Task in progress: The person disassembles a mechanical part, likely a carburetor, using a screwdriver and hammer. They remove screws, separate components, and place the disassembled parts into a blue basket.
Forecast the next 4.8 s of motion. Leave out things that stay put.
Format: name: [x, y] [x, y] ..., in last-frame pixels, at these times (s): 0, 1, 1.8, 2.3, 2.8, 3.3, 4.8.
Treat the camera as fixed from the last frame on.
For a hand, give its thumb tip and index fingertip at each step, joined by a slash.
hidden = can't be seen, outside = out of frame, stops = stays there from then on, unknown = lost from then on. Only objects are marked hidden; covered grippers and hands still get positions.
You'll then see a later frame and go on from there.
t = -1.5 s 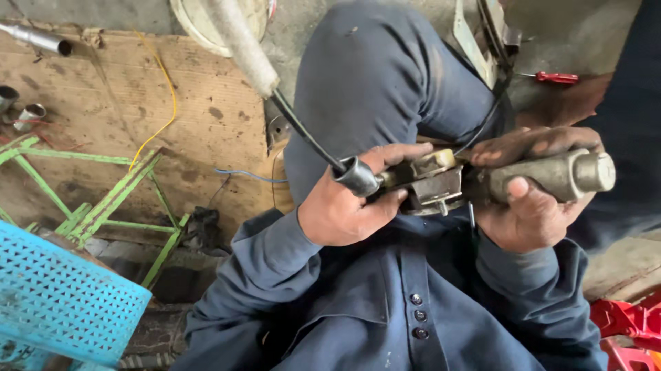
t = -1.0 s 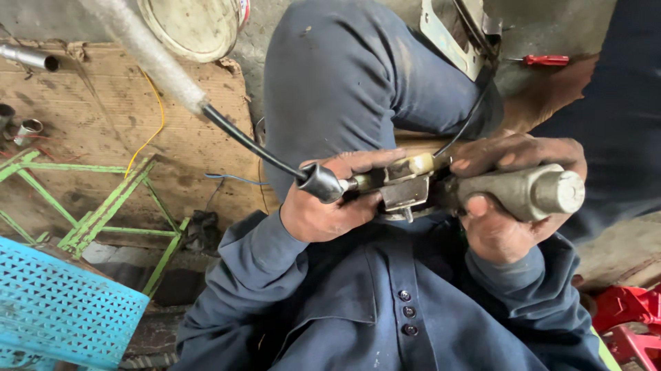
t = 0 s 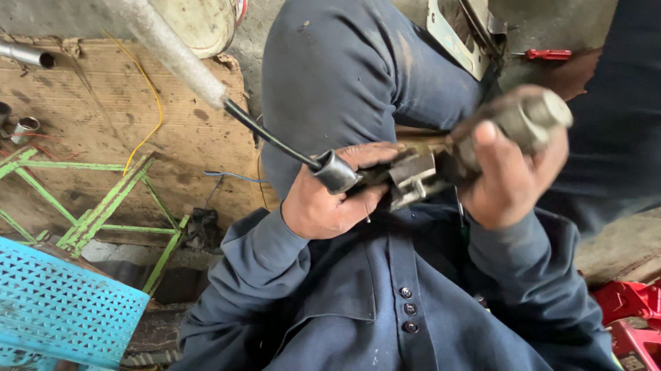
metal motor and gear assembly with cable: [446, 165] [445, 148] [374, 204] [406, 153] [408, 165] [412, 181] [408, 188]
green-handled screwdriver: [462, 218] [462, 218] [462, 218] [462, 218] [462, 218] [462, 218] [491, 281]
left hand: [378, 189]/[390, 153] [388, 179]/[390, 153] [303, 173]/[271, 112] [371, 208]/[378, 101] [402, 183]/[387, 114] [382, 184]/[389, 138] [384, 191]/[395, 154]
right hand: [488, 132]/[506, 115] [481, 105]/[482, 90] [396, 222]/[400, 196] [402, 178]/[438, 132] [388, 184]/[430, 147] [470, 251]/[496, 216] [507, 314]/[507, 297]

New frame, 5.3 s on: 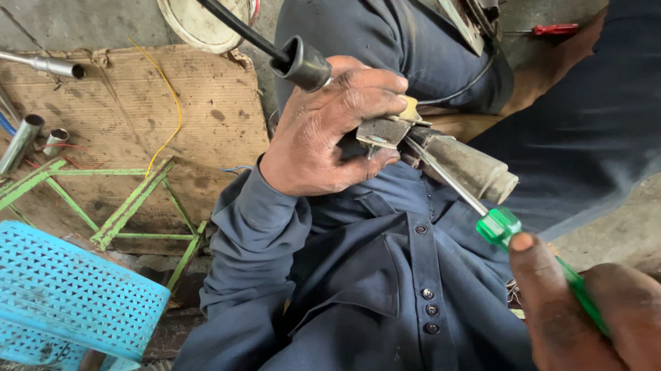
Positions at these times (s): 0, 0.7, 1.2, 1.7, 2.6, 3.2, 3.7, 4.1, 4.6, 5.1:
metal motor and gear assembly with cable: [411, 144] [409, 146] [407, 138] [416, 130] [415, 143] [404, 136] [401, 134] [393, 127] [401, 130] [405, 128]
green-handled screwdriver: [498, 227] [494, 190] [457, 201] [488, 119] [444, 163] [458, 123] [449, 140] [443, 153] [437, 197] [465, 169]
left hand: [391, 154]/[397, 102] [391, 154]/[398, 107] [394, 157]/[392, 106] [380, 180]/[388, 90] [394, 151]/[389, 105] [393, 137]/[376, 87] [393, 133]/[374, 85] [395, 133]/[379, 80] [398, 158]/[385, 93] [398, 144]/[387, 91]
right hand: [527, 270]/[520, 242] [523, 241]/[520, 209] [490, 227]/[480, 167] [504, 142]/[499, 99] [490, 204]/[449, 154] [568, 67]/[536, 86] [573, 79]/[530, 124] [479, 182]/[471, 156] [451, 211]/[461, 195] [476, 163]/[469, 145]

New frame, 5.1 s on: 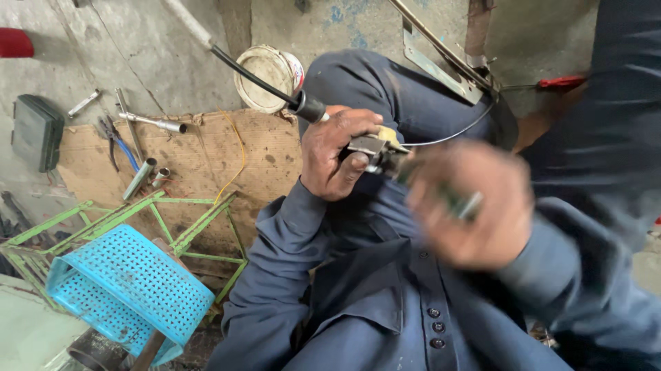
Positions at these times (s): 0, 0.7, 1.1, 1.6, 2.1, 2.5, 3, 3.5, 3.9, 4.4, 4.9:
metal motor and gear assembly with cable: [382, 155] [382, 157] [388, 157] [384, 154] [383, 165] [382, 160] [375, 144] [388, 144] [367, 146] [373, 137] [365, 147]
green-handled screwdriver: [439, 191] [421, 154] [429, 155] [435, 169] [421, 196] [424, 188] [425, 157] [462, 122] hidden hidden hidden
small red-handled screwdriver: [553, 82] [553, 82] [553, 82] [553, 82] [562, 76] [570, 71] [581, 65] [479, 151] [446, 152] [411, 153] [401, 142]
left hand: [367, 164]/[375, 128] [371, 167]/[379, 128] [366, 152]/[376, 125] [355, 165]/[378, 127] [337, 172]/[370, 138] [337, 170]/[372, 133] [335, 160]/[370, 114] [375, 173]/[350, 87] [380, 177]/[350, 95] [397, 192]/[359, 101] [393, 195]/[359, 97]
right hand: [413, 177]/[414, 165] [431, 152]/[439, 156] [437, 132]/[455, 134] [449, 196]/[456, 148] [528, 69]/[538, 52] [523, 69]/[532, 53] [544, 95]/[549, 79] [490, 169]/[488, 141] [392, 140]/[402, 117] [409, 177]/[424, 147] [399, 160]/[418, 125]

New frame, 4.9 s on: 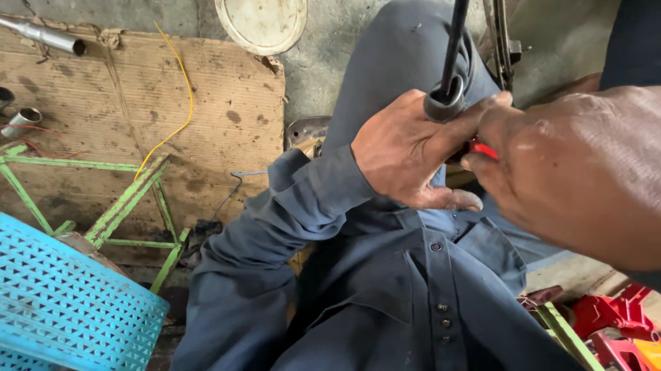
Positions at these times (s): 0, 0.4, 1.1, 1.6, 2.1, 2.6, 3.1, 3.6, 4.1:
metal motor and gear assembly with cable: [463, 153] [469, 179] [499, 165] [506, 176] [493, 190] [484, 182] [483, 184] [458, 199] [464, 208]
green-handled screwdriver: hidden hidden [570, 168] [548, 182] [544, 199] [528, 177] [528, 186] [493, 215] [501, 223]
small red-handled screwdriver: [483, 150] [504, 140] [478, 135] [464, 135] [460, 119] [455, 114] [455, 114] [462, 131] [464, 144]
left hand: [475, 211]/[497, 95] [470, 198]/[483, 123] [474, 162]/[483, 117] [473, 155]/[508, 94] [557, 155]/[508, 143] [550, 137]/[484, 149] [536, 125]/[466, 140] [536, 143]/[472, 152] [541, 164]/[470, 163]
right hand: [479, 170]/[507, 135] [463, 154]/[479, 136] outside/[616, 147] [595, 220]/[577, 172] [573, 227]/[568, 185] [567, 180]/[561, 169] [547, 193]/[554, 181] [496, 234]/[523, 221] [504, 236]/[528, 219]

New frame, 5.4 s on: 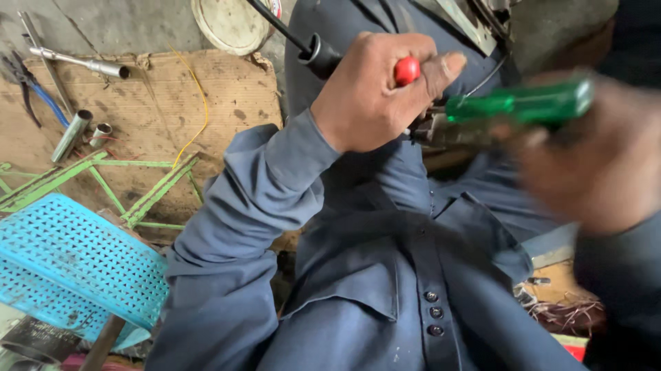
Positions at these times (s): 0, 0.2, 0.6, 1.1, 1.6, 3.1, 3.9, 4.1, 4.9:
metal motor and gear assembly with cable: [432, 130] [418, 144] [433, 131] [429, 114] [447, 106] [414, 135] [445, 115] [446, 112] [439, 120]
green-handled screwdriver: [496, 107] [452, 142] [448, 115] [454, 103] [487, 83] [448, 148] [502, 137] [508, 135] [525, 163]
small red-handled screwdriver: [407, 71] [407, 78] [421, 63] [424, 21] [433, 19] [418, 51] [391, 81] [386, 95] [297, 145]
left hand: [462, 65]/[415, 95] [459, 75]/[415, 98] [451, 54]/[452, 53] [456, 34]/[455, 18] [463, 24]/[457, 16] [461, 48]/[453, 39] [442, 78]/[450, 78] [421, 96]/[441, 85] [249, 206]/[342, 127]
right hand: [474, 141]/[499, 88] [462, 165]/[505, 101] [523, 145]/[523, 128] [631, 24]/[550, 76] [552, 155]/[502, 152] [535, 152]/[510, 145] [513, 157]/[532, 119] [518, 155]/[541, 117] [538, 185]/[548, 148]

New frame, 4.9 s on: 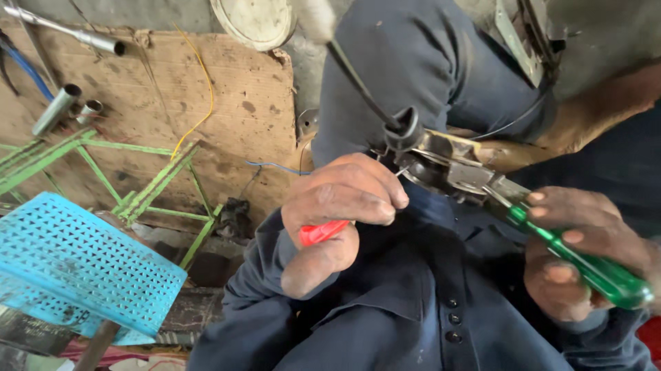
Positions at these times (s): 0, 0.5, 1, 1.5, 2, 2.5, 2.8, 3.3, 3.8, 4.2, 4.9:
metal motor and gear assembly with cable: [467, 175] [499, 166] [494, 176] [491, 186] [481, 180] [493, 179] [456, 193] [482, 203] [486, 194] [470, 191] [487, 167]
green-handled screwdriver: [553, 243] [584, 209] [581, 222] [570, 242] [564, 221] [581, 178] [562, 213] [573, 224] [579, 197] [548, 240] [579, 165]
small red-handled screwdriver: [333, 227] [336, 203] [346, 194] [372, 193] [369, 235] [370, 218] [354, 233] [376, 252] [373, 245] [381, 248] [401, 248]
left hand: [278, 298]/[382, 208] [332, 216]/[383, 174] [378, 196]/[377, 177] [423, 191]/[402, 177] [419, 217]/[401, 206] [420, 209]/[400, 202] [410, 266]/[390, 209] [428, 281]/[402, 226] [422, 261]/[399, 226] [434, 247]/[408, 222] [452, 233]/[414, 223]
right hand: [563, 271]/[578, 233] [639, 251]/[625, 205] [633, 267]/[613, 223] [617, 287]/[602, 247] [602, 261]/[600, 210] [654, 199]/[618, 166] [584, 205]/[602, 194] [593, 216]/[583, 199] [598, 181]/[582, 175] [611, 263]/[606, 214] [591, 145]/[594, 151]

